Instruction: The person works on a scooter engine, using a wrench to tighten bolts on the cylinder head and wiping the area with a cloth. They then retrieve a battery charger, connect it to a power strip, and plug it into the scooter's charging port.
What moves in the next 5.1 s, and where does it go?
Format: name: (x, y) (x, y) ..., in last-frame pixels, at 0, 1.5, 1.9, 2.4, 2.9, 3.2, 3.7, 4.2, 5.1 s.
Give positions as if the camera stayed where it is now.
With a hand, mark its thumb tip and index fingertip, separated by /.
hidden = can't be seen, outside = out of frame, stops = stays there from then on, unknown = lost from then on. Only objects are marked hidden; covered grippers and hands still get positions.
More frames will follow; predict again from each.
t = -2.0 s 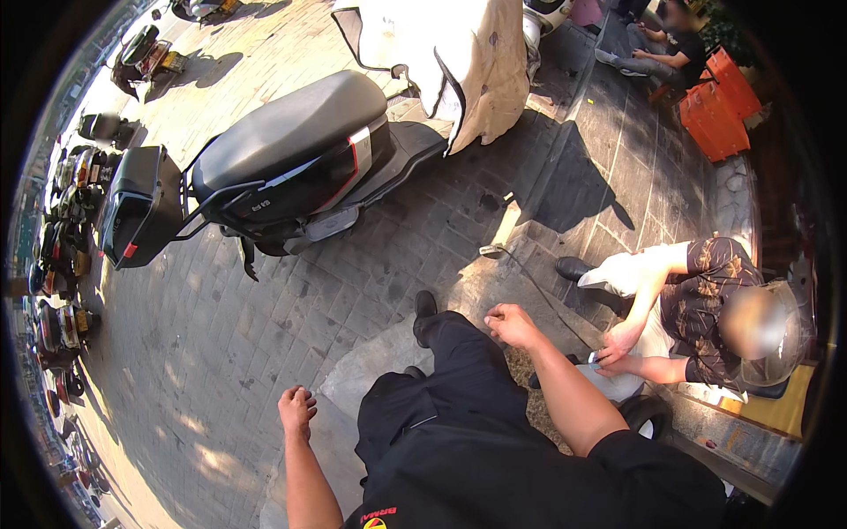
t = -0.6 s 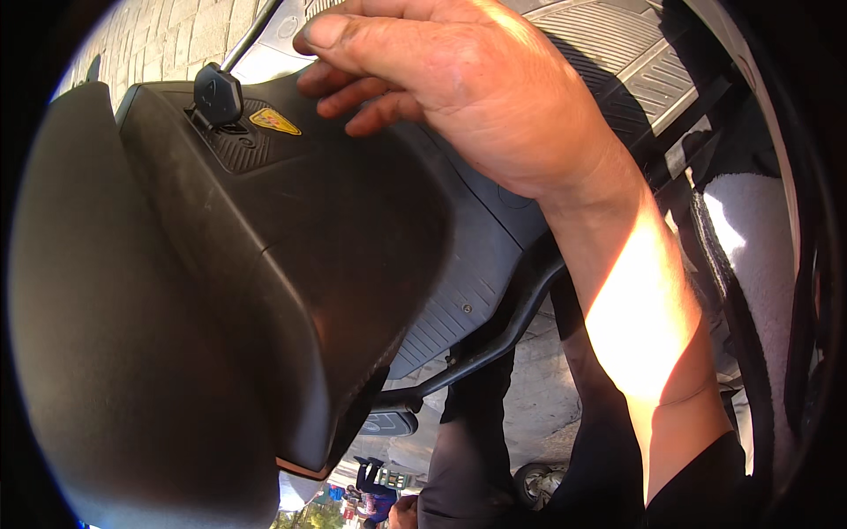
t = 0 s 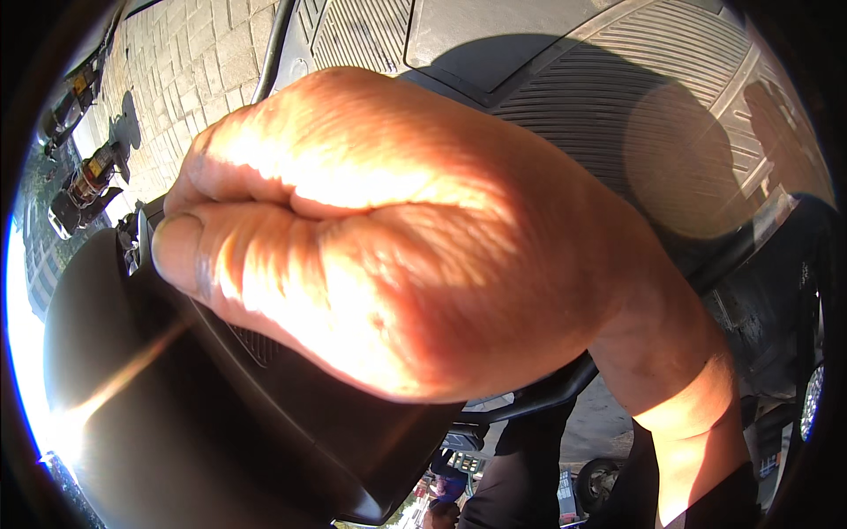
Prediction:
black charging port flap: (140, 238) (203, 296) (217, 271) (250, 217) hidden hidden hidden hidden hidden
left hand: (450, 511)/(452, 500) (472, 524)/(474, 520) (468, 526)/(470, 523) (457, 498)/(459, 494) (437, 480)/(440, 472) (411, 458)/(415, 449) (479, 460)/(484, 442) outside outside
right hand: (236, 317)/(275, 300) (245, 453)/(230, 376) (281, 397)/(253, 286) (496, 339)/(500, 280) (554, 497)/(566, 479) (589, 518)/(596, 505) (559, 499)/(554, 493) (571, 509)/(570, 504) (652, 516)/(643, 515)

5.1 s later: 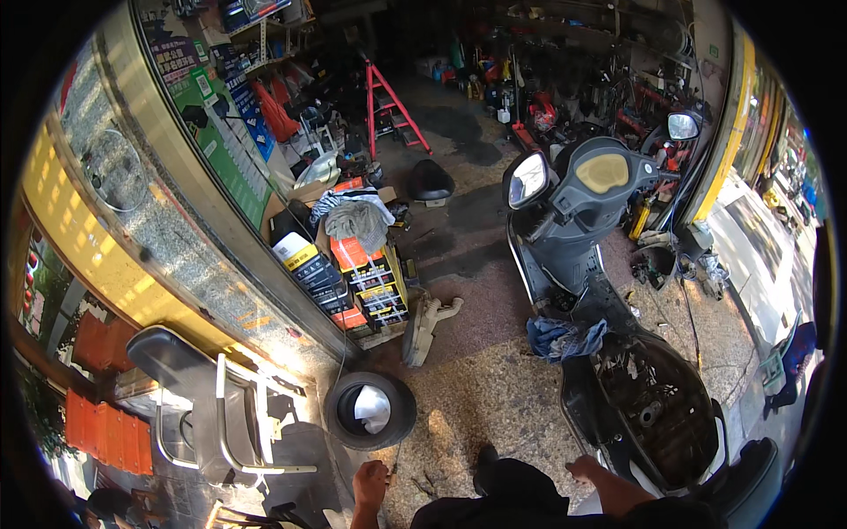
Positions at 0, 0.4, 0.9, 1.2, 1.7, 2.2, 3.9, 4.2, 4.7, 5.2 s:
left hand: (382, 465)/(384, 464) (378, 377)/(380, 375) (350, 284)/(352, 282) (368, 222)/(367, 223) (409, 163)/(408, 164) (423, 148)/(423, 151) (439, 96)/(439, 99) (435, 98)/(434, 100) (441, 84)/(443, 85) (458, 80)/(457, 80)
right hand: (561, 468)/(572, 477) (389, 223)/(396, 230) (483, 231)/(488, 238) (508, 242)/(516, 255) (486, 167)/(486, 172) (520, 161)/(528, 169) (499, 83)/(501, 87) (497, 90)/(500, 93) (498, 82)/(500, 84) (502, 50)/(504, 50)

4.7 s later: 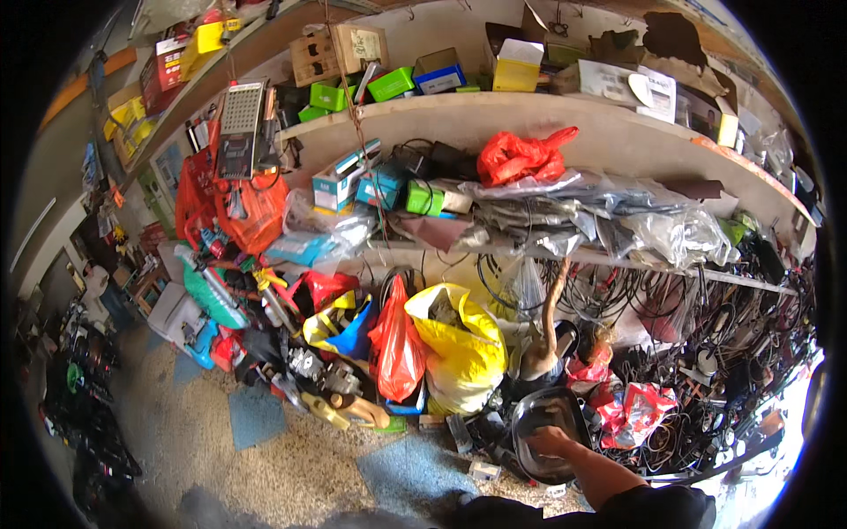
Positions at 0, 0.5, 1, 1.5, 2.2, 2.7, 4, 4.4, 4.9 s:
black battery charger with cables: (453, 160) (453, 160) (442, 156) (452, 137) (538, 141) (608, 497) hidden hidden hidden
left hand: outside (335, 472)/(335, 480) (322, 453)/(324, 456) (317, 437)/(319, 439) (431, 292)/(443, 279) (497, 434)/(544, 410) unknown
right hand: (527, 445)/(533, 443) (477, 311)/(482, 309) (453, 173)/(461, 147) (461, 150)/(479, 131) (598, 183)/(599, 136) outside/(652, 505) unknown

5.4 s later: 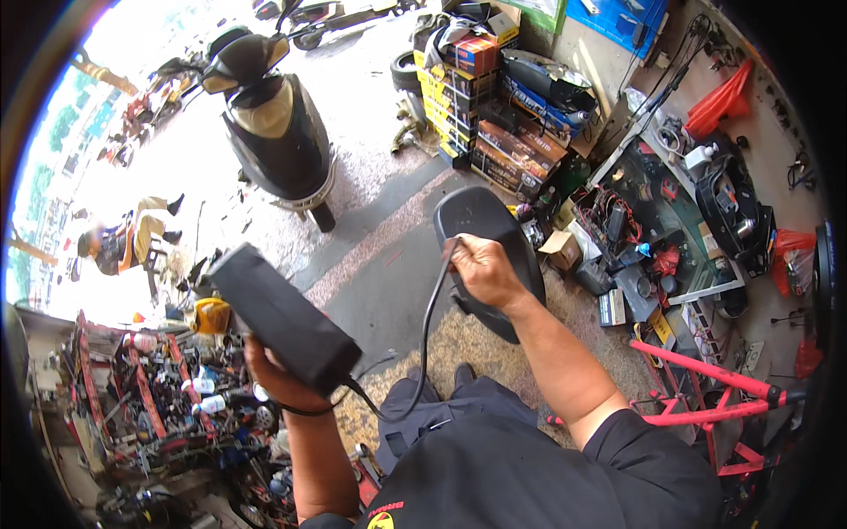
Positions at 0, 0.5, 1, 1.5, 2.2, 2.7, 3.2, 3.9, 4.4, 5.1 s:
black battery charger with cables: (285, 321) (307, 151) (266, 100) (331, 97) (299, 98) (320, 99) (317, 103) (304, 97) (311, 78) (309, 60)
small black plug adapter: (461, 302) (427, 211) (398, 139) (376, 88) (342, 120) (360, 125) (355, 125) (348, 121) hidden hidden
left hand: (242, 335)/(283, 294) (289, 146)/(336, 135) (271, 73)/(306, 62) (308, 99)/(347, 89) (274, 100)/(308, 89) (291, 105)/(320, 94) (280, 111)/(320, 99) (271, 101)/(306, 89) (283, 77)/(310, 69) (281, 60)/(307, 55)
right hand: (447, 249)/(447, 259) (349, 151)/(353, 120) (387, 120)/(390, 131) (392, 65)/(375, 70) (352, 118)/(340, 115) (348, 116)/(344, 122) (345, 117)/(348, 121) (334, 106)/(339, 122) (338, 91)/(335, 115) (361, 103)/(361, 115)

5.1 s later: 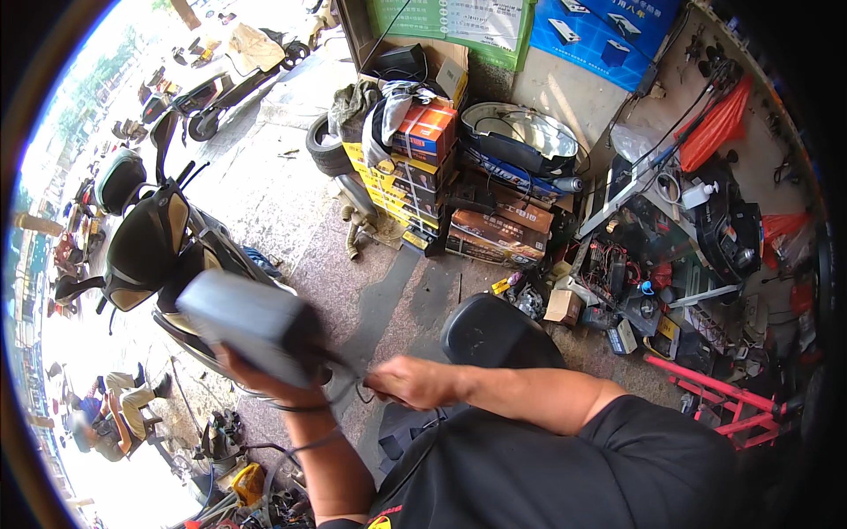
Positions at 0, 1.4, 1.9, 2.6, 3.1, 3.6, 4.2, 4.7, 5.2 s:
black battery charger with cables: (251, 328) (299, 285) (275, 230) (286, 189) (295, 191) hidden hidden (311, 137) (293, 109)
small black plug adapter: hidden hidden (323, 266) (452, 138) (563, 218) (635, 196) hidden hidden hidden
left hand: (213, 354)/(236, 303) (258, 284)/(294, 263) (244, 228)/(277, 216) (260, 181)/(287, 182) (276, 176)/(298, 180) (321, 132)/(316, 141) (340, 115)/(335, 127) (288, 129)/(304, 129) (294, 121)/(279, 114)
right hand: (373, 375)/(383, 393) (332, 319)/(323, 302) (325, 256)/(316, 259) (455, 140)/(451, 143) (565, 214)/(562, 218) (634, 198)/(634, 200) (665, 216)/(667, 219) (523, 222)/(521, 222) (304, 108)/(300, 111)

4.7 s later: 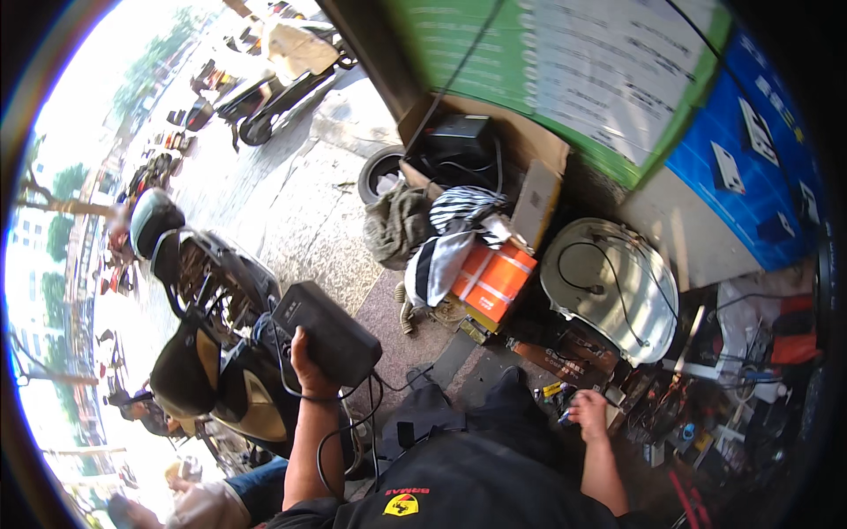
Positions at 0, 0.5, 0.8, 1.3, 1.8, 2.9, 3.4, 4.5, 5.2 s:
black battery charger with cables: (328, 333) (294, 310) (273, 294) (288, 190) (238, 182) (226, 124) (226, 102) (274, 83) hidden
left hand: (296, 331)/(320, 313) (297, 342)/(279, 308) (257, 299)/(266, 291) (280, 299)/(281, 305) (252, 239)/(252, 244) (217, 129)/(229, 129) (218, 101)/(227, 100) (275, 84)/(276, 86) (290, 83)/(292, 86)
right hand: (580, 395)/(578, 393) (304, 334)/(307, 297) (272, 304)/(270, 276) (286, 173)/(279, 179) (235, 168)/(232, 180) (221, 118)/(227, 123) (228, 101)/(227, 105) (295, 94)/(303, 99) (296, 109)/(291, 113)

